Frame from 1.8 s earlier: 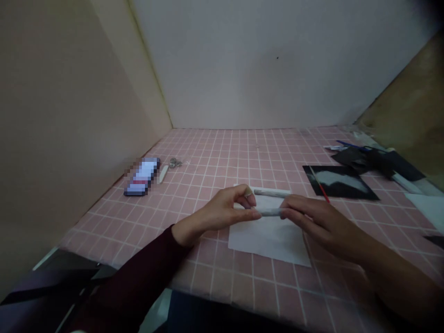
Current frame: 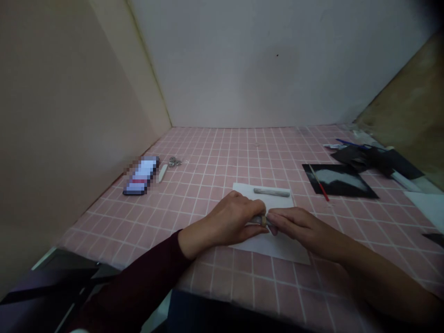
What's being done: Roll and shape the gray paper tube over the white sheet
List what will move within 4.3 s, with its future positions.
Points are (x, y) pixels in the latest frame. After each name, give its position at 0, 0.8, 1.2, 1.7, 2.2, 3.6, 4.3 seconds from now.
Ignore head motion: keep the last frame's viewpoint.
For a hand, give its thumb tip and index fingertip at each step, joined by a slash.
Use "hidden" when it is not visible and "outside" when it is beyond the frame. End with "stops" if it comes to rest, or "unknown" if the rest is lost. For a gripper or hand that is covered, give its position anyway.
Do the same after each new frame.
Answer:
gray rolled paper tube: (266, 220) (261, 221) (267, 217) (266, 215) (263, 214) (267, 212) (272, 210)
left hand: (269, 231)/(258, 220) (266, 230)/(253, 226) (264, 223)/(255, 216) (267, 222)/(254, 222) (264, 223)/(254, 218) (266, 222)/(257, 214) (264, 215)/(254, 223)
right hand: (267, 214)/(277, 235) (271, 221)/(278, 231) (276, 211)/(286, 231) (274, 216)/(277, 226) (277, 213)/(283, 227) (280, 207)/(288, 227) (279, 213)/(280, 220)

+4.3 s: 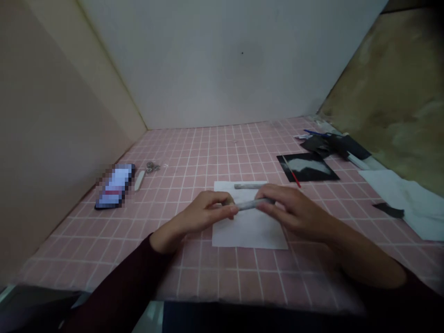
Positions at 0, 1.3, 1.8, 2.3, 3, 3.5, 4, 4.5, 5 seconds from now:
gray rolled paper tube: (248, 204) (244, 207) (239, 218) (240, 206) (240, 211) (240, 208) (241, 214) (243, 203) (240, 216)
left hand: (240, 211)/(233, 220) (240, 213)/(230, 219) (242, 224)/(233, 223) (240, 216)/(231, 211) (243, 221)/(234, 216) (243, 218)/(232, 215) (240, 218)/(233, 228) (241, 215)/(231, 208) (240, 216)/(231, 230)
right hand: (253, 207)/(256, 212) (250, 206)/(256, 215) (249, 213)/(256, 223) (251, 201)/(259, 216) (246, 206)/(258, 219) (248, 203)/(259, 219) (249, 213)/(249, 217) (250, 196)/(263, 218) (250, 215)/(249, 217)

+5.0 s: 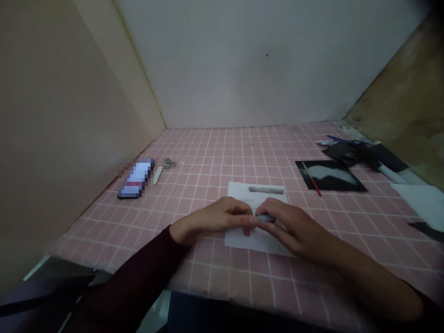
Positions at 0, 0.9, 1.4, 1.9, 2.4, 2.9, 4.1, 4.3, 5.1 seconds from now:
gray rolled paper tube: (258, 218) (259, 208) (266, 211) (259, 216) (257, 209) (261, 217) (266, 214) (260, 215) (270, 208)
left hand: (259, 219)/(248, 231) (257, 216)/(247, 209) (258, 218)/(249, 227) (261, 226)/(250, 219) (260, 219)/(250, 215) (262, 223)/(252, 226) stops
right hand: (269, 218)/(267, 221) (272, 201)/(281, 224) (272, 215)/(267, 212) (267, 211)/(274, 225) (268, 204)/(277, 221) (270, 218)/(272, 223) (270, 211)/(274, 221) (265, 212)/(279, 229) (277, 211)/(278, 215)

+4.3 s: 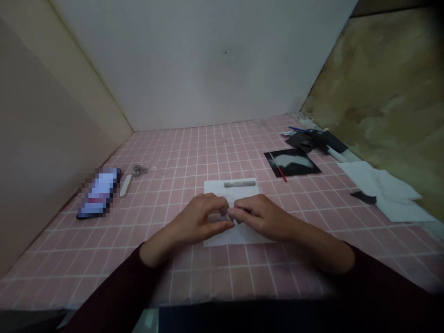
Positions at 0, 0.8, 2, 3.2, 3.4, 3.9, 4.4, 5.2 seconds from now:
gray rolled paper tube: (231, 211) (239, 202) (228, 204) (230, 209) (230, 196) (231, 200) (231, 192) (234, 195)
left hand: (233, 221)/(225, 217) (229, 216)/(224, 221) (225, 209)/(219, 203) (229, 216)/(225, 208) (226, 202)/(226, 202) (224, 204)/(223, 206) (221, 197)/(217, 204) (220, 200)/(216, 212)
right hand: (235, 207)/(250, 221) (244, 204)/(246, 208) (242, 203)/(240, 205) (237, 209)/(238, 212) (243, 198)/(242, 200) (235, 207)/(233, 197) (240, 199)/(245, 192) (246, 200)/(248, 193)

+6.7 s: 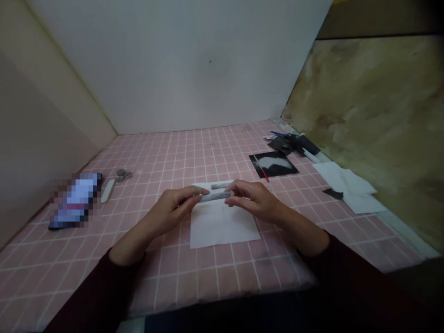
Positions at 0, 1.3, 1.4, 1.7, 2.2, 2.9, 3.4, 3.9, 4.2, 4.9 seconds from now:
gray rolled paper tube: (214, 196) (219, 206) (219, 203) (216, 205) (215, 207) (214, 209) (214, 214) (211, 209) (209, 200) (210, 200)
left hand: (200, 197)/(208, 196) (206, 215)/(223, 207) (208, 212)/(223, 199) (208, 213)/(225, 199) (207, 215)/(224, 203) (206, 216)/(223, 208) (207, 219)/(221, 216) (209, 213)/(211, 214) (207, 206)/(204, 209) (206, 204)/(206, 207)
right hand: (226, 201)/(228, 199) (221, 210)/(222, 210) (221, 208)/(221, 205) (220, 209)/(219, 202) (221, 210)/(217, 205) (220, 213)/(218, 209) (220, 219)/(219, 214) (218, 214)/(214, 205) (225, 204)/(223, 197) (224, 205)/(225, 202)

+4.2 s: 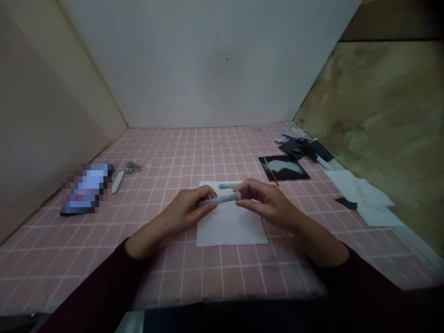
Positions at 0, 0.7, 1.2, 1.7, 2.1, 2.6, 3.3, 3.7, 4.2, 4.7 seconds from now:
gray rolled paper tube: (220, 199) (220, 199) (223, 207) (222, 198) (225, 208) (223, 198) (223, 197) (226, 208) (222, 198) (225, 203)
right hand: (236, 205)/(234, 198) (235, 205)/(236, 202) (232, 212)/(230, 205) (235, 205)/(238, 203) (233, 212)/(231, 204) (237, 206)/(236, 200) (239, 204)/(241, 200) (234, 214)/(235, 208) (238, 207)/(242, 201) (235, 210)/(240, 204)

